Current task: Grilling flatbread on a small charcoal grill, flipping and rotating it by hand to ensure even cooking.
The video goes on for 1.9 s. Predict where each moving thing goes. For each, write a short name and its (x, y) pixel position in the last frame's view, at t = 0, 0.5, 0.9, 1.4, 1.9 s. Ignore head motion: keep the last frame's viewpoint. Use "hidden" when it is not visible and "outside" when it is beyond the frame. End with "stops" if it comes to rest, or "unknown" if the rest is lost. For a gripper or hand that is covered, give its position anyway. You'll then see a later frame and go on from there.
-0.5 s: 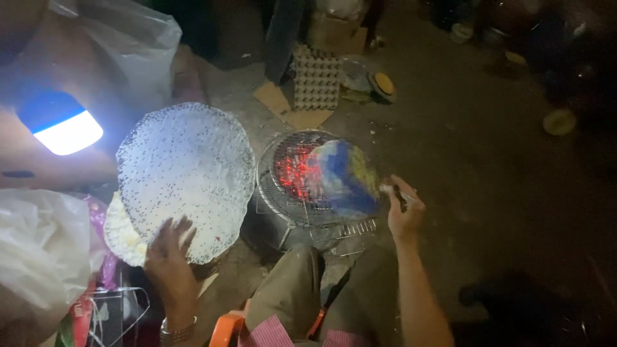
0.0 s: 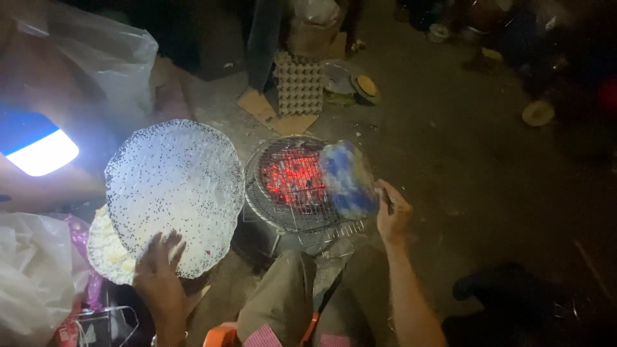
blue and yellow hand fan: (348, 179) (360, 172) (318, 198) (321, 195) (328, 191)
round white flatbread with black sesame seeds: (174, 196) (166, 196) (163, 199) (163, 202) (167, 202)

